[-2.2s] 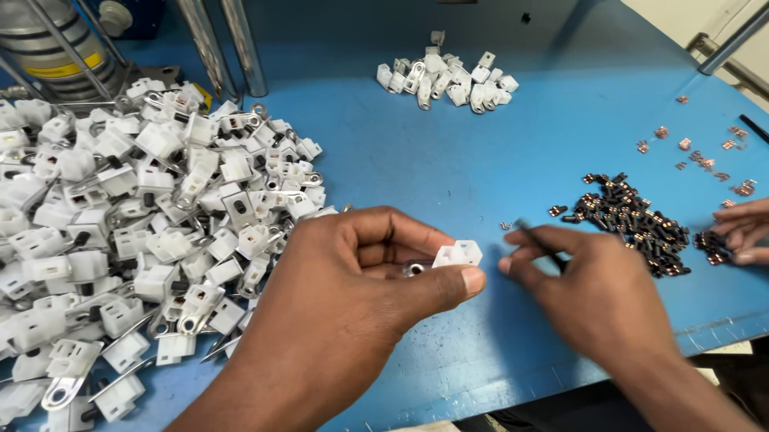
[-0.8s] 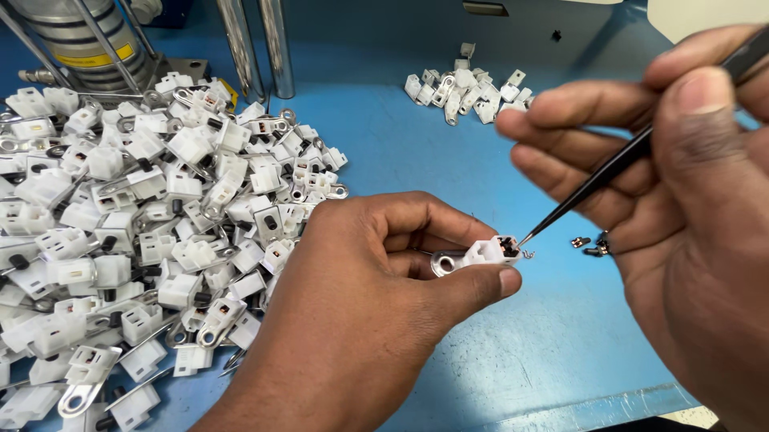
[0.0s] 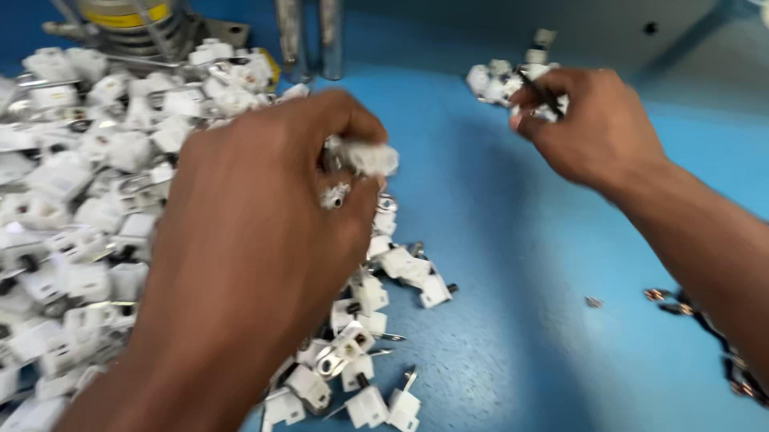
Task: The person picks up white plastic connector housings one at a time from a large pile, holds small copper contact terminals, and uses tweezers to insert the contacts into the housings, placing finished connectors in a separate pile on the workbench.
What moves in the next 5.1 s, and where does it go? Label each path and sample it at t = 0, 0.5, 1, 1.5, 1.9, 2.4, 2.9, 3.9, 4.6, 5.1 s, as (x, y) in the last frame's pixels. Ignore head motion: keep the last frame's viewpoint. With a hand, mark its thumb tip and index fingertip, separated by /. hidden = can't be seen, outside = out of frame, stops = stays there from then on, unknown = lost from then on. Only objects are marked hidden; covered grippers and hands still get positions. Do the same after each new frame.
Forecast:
black tweezers: (547, 98) (571, 75) (706, 300) outside (746, 373) (750, 324) outside (498, 104) (713, 302) (702, 345)
white connector housing with metal tab: hidden (490, 86) (526, 411) (595, 377) (583, 373) (568, 368) (565, 362) (354, 159) hidden hidden
white connector housing with metal tab: hidden hidden (488, 94) (488, 94) (488, 94) (488, 94) (488, 94) (463, 130) (494, 406) (533, 401)
black pin with copper contact: hidden hidden (653, 295) (637, 270) (584, 336) (564, 361) (583, 384) hidden hidden hidden
black pin with copper contact: hidden hidden hidden hidden hidden hidden hidden hidden (661, 300) (552, 347)
left hand: (367, 192)/(370, 157) (450, 180)/(452, 108) (529, 373)/(498, 405) (636, 426)/(600, 396) (632, 410)/(594, 383) (609, 416)/(568, 394) (594, 406)/(554, 395) (378, 189)/(361, 145) (525, 421)/(499, 383) (562, 422)/(528, 372)
right hand: (522, 121)/(529, 108) (525, 100)/(519, 103) (642, 299)/(653, 279) (688, 293)/(671, 267) (607, 367)/(613, 326) (753, 280)/(683, 250) outside (468, 129)/(467, 136) (672, 314)/(688, 312) (601, 355)/(617, 339)

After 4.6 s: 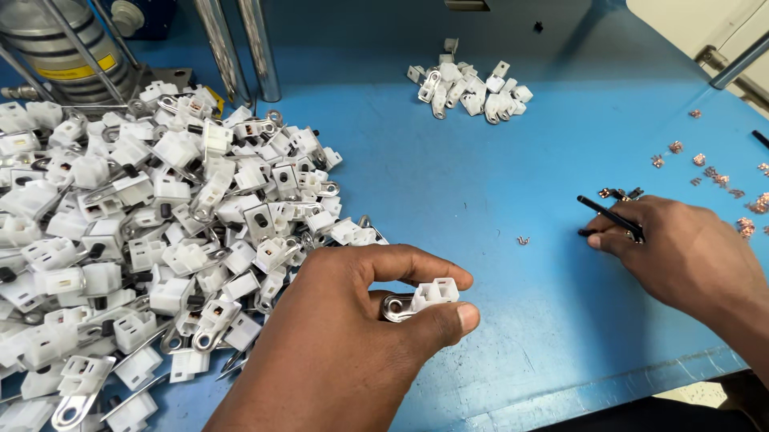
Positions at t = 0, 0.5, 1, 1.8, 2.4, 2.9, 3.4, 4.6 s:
black tweezers: (625, 223) (590, 233) (566, 237) (609, 145) (612, 163) (466, 88) (479, 178) (616, 174)
white connector housing with metal tab: (425, 298) (446, 277) (440, 284) (456, 283) (427, 260) (220, 163) (197, 177) (197, 177)
white connector housing with metal tab: hidden hidden hidden hidden hidden (457, 98) (429, 191) (453, 297)
black pin with copper contact: (588, 233) (487, 270) (481, 268) (483, 278) hidden hidden hidden hidden
left hand: (464, 320)/(447, 306) (486, 306)/(461, 283) (491, 306)/(467, 296) (507, 315)/(473, 301) (441, 281)/(424, 265) (243, 167)/(229, 131) (437, 200)/(427, 207) (490, 305)/(465, 319)
right hand: (596, 241)/(611, 239) (520, 262)/(536, 253) (482, 289)/(504, 266) (613, 137)/(581, 135) (598, 146)/(584, 147) (447, 113)/(466, 102) (459, 206)/(456, 203) (599, 189)/(574, 175)

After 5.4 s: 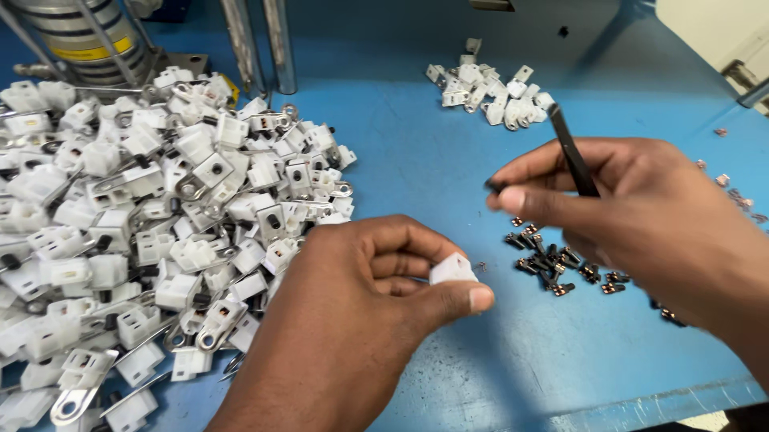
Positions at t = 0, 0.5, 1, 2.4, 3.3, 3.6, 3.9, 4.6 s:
black tweezers: (584, 182) (582, 225) (664, 161) (607, 147) (517, 173) (558, 195) (548, 200) (594, 242)
white connector housing with metal tab: (453, 271) (452, 276) (484, 278) (386, 227) hidden hidden hidden hidden
white connector housing with metal tab: hidden hidden hidden hidden (442, 203) (460, 273) (461, 277) (487, 260)
black pin with copper contact: (495, 187) (472, 258) (479, 270) hidden hidden hidden hidden hidden
black pin with copper contact: (520, 221) (520, 221) (520, 221) (520, 221) (520, 221) (520, 221) (523, 221) (491, 240)
left hand: (484, 300)/(462, 295) (477, 286)/(460, 289) (518, 305)/(482, 284) (407, 246)/(382, 238) (458, 207)/(436, 207) (483, 291)/(468, 289) (488, 300)/(464, 295) (514, 282)/(479, 263)
right hand: (510, 210)/(517, 202) (494, 282)/(524, 264) (644, 132)/(591, 146) (586, 138)/(576, 142) (481, 180)/(483, 186) (522, 222)/(527, 209) (524, 227)/(529, 216) (531, 244)/(526, 226)

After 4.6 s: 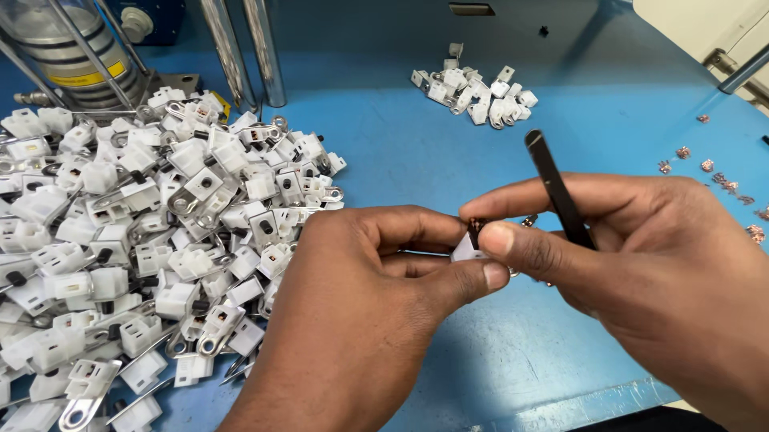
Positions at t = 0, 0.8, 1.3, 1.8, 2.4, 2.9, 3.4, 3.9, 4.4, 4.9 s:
black tweezers: (574, 228) (621, 133) (579, 158) (491, 98) (489, 206) (530, 217) (577, 222) (553, 231) (611, 123) (584, 155)
white connector housing with metal tab: (470, 250) (493, 263) (462, 270) (196, 144) (237, 192) stops
white connector housing with metal tab: hidden hidden hidden (483, 105) (426, 230) (447, 291) (451, 253) (438, 251) (463, 258) (457, 267)
black pin with copper contact: (475, 232) (488, 258) (458, 262) hidden hidden hidden hidden hidden hidden hidden
black pin with copper contact: hidden hidden hidden hidden hidden hidden (487, 213) (453, 241) (483, 249) hidden
left hand: (496, 269)/(465, 254) (520, 290)/(503, 275) (487, 281)/(468, 275) (242, 158)/(228, 154) (431, 240)/(425, 221) (476, 312)/(458, 306) (474, 260)/(452, 272) (473, 259)/(449, 265) (500, 278)/(474, 280) (497, 276)/(481, 267)
right hand: (515, 233)/(510, 217) (625, 113)/(579, 126) (559, 159)/(532, 162) (473, 120)/(502, 101) (463, 220)/(469, 229) (497, 236)/(508, 230) (489, 228)/(510, 226) (532, 214)/(521, 216) (600, 110)/(572, 112) (549, 150)/(540, 142)

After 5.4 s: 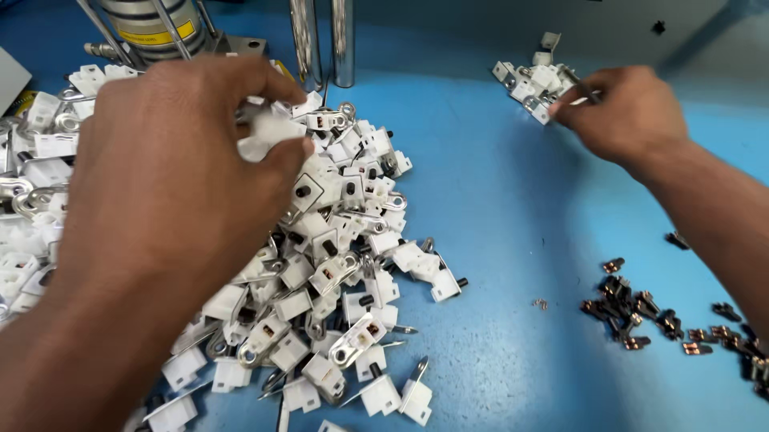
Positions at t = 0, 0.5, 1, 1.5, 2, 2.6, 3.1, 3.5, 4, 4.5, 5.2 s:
black tweezers: (586, 91) (602, 272) (710, 224) outside (714, 285) outside (586, 103) (582, 64) (689, 275) (662, 251) (664, 330)
white connector housing with metal tab: (541, 110) (507, 264) (541, 316) (553, 314) (535, 307) (545, 302) (346, 134) (372, 144) (403, 156) (432, 167) (432, 167)
white connector housing with metal tab: hidden hidden hidden hidden hidden hidden hidden (544, 75) (512, 353) (526, 372) (525, 348)
black pin with copper contact: hidden hidden hidden (616, 279) (575, 322) hidden hidden hidden hidden hidden hidden
black pin with copper contact: hidden hidden hidden hidden hidden hidden hidden hidden hidden (606, 263) (552, 344)
left hand: (296, 144)/(291, 96) (529, 282)/(490, 272) (582, 358)/(565, 342) (617, 373)/(595, 345) (596, 375)/(569, 339) (576, 361)/(552, 331) (368, 166)/(325, 161) (318, 119)/(275, 77) (569, 385)/(522, 368) (591, 420)/(540, 368) (587, 383)/(543, 364)
right hand: (553, 119)/(572, 109) (538, 297)/(542, 253) (665, 241)/(677, 235) (663, 290)/(653, 265) (717, 242)/(660, 242) outside (557, 120)/(565, 111) (539, 86)/(554, 89) (612, 289)/(610, 271) (612, 263)/(616, 247) (617, 327)/(602, 304)

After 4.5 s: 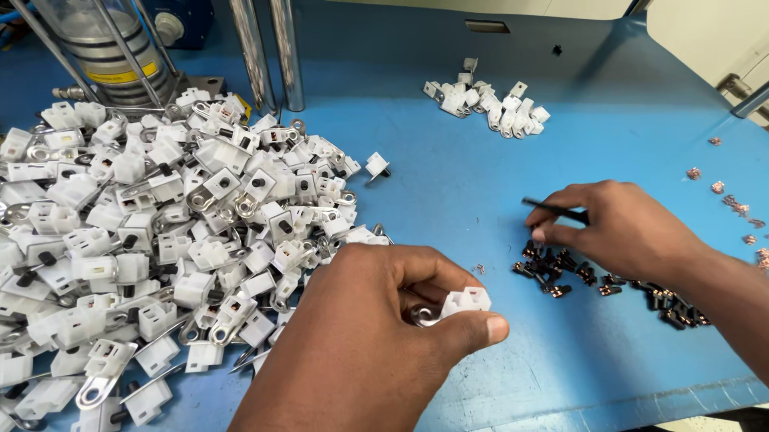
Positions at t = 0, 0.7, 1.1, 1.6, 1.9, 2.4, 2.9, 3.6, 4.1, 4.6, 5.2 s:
black tweezers: (574, 216) (570, 267) (607, 130) (568, 164) (578, 118) (520, 97) (543, 292) (623, 249) (585, 258) (598, 136) (571, 164)
white connector housing with metal tab: (458, 306) (452, 282) (450, 275) (441, 275) (399, 228) hidden hidden hidden hidden hidden hidden
white connector housing with metal tab: hidden hidden hidden hidden hidden (499, 111) (428, 291) (444, 276) (462, 259) (471, 261) (461, 272)
black pin with copper contact: (535, 234) (471, 274) (471, 267) hidden hidden hidden hidden hidden hidden hidden hidden
black pin with copper contact: hidden hidden hidden hidden hidden hidden hidden (509, 233) (461, 252) (473, 255) hidden
left hand: (504, 325)/(473, 306) (496, 294)/(470, 296) (484, 298)/(464, 292) (481, 294)/(461, 274) (424, 237)/(409, 243) (181, 114)/(150, 97) (460, 277)/(445, 286) (473, 304)/(454, 292) (491, 286)/(463, 270) (506, 295)/(483, 281) (500, 289)/(483, 261)
right hand: (538, 232)/(542, 220) (534, 270)/(526, 259) (629, 125)/(594, 125) (529, 193)/(524, 178) (557, 114)/(548, 104) (502, 121)/(524, 116) (475, 299)/(473, 285) (535, 231)/(528, 230) (530, 248)/(527, 228) (654, 66)/(600, 65) (572, 152)/(541, 154)

